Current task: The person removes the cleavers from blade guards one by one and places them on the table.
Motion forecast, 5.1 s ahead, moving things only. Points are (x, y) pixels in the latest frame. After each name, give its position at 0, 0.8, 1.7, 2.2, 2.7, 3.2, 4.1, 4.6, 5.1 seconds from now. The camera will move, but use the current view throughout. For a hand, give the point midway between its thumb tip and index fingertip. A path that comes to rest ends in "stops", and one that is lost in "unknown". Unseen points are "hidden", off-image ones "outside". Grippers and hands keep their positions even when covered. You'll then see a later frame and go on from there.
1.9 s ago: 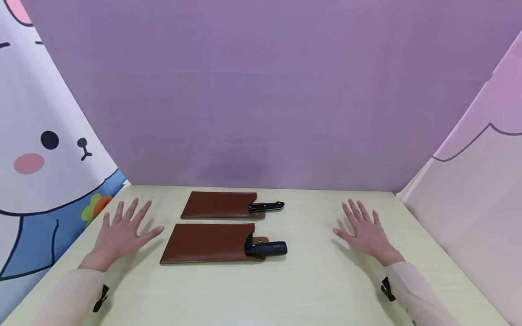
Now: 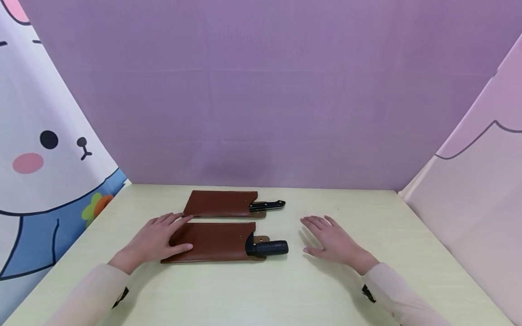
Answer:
left hand: (190, 232) (205, 238) (214, 243) (213, 246) (214, 246) (215, 245) stops
right hand: (301, 235) (281, 242) (261, 248) (258, 250) (257, 250) (256, 251) (259, 249) stops

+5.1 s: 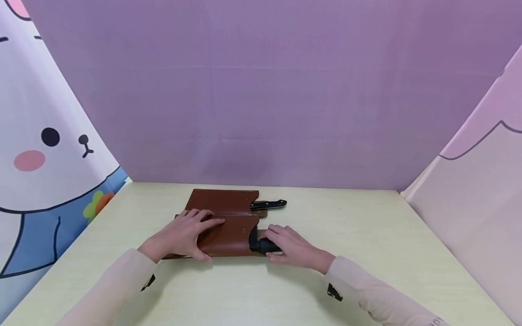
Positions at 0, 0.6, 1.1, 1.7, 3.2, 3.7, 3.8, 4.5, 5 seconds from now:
cleaver with black blade and thick black handle: (256, 244) (257, 244) (258, 244) (258, 244) (261, 243) (262, 242) (263, 242) (267, 242) (269, 242)
right hand: (262, 249) (264, 250) (267, 251) (270, 251) (275, 251) (278, 251) (279, 251) (286, 251) (291, 252)

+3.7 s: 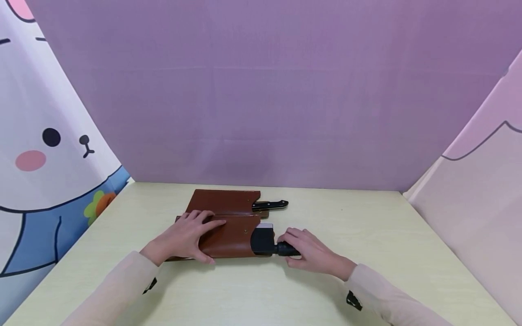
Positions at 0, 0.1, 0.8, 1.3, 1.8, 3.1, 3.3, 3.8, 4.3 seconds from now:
cleaver with black blade and thick black handle: (264, 244) (265, 244) (269, 243) (271, 243) (276, 243) (285, 244) (287, 244) (292, 244) (296, 244)
right hand: (281, 252) (281, 253) (288, 252) (293, 253) (299, 253) (310, 254) (312, 255) (318, 255) (323, 255)

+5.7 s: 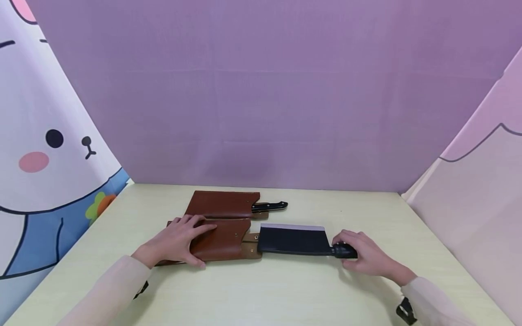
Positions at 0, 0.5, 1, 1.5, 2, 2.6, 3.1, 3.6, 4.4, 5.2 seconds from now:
cleaver with black blade and thick black handle: (311, 243) (317, 243) (324, 246) (323, 248) (323, 246) (322, 248) (323, 248) (315, 248) stops
left hand: (209, 246) (211, 247) (213, 247) (214, 247) (214, 248) (214, 248) (214, 249) (213, 248) (214, 230) (213, 218)
right hand: (337, 254) (344, 254) (351, 257) (352, 258) (352, 259) (351, 258) (351, 259) (350, 257) (333, 241) (302, 225)

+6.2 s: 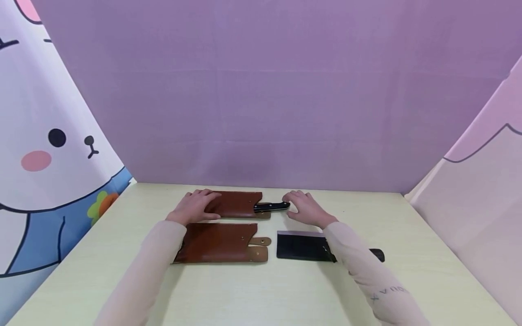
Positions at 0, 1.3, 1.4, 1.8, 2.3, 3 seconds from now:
right hand: (283, 207) (271, 209) stops

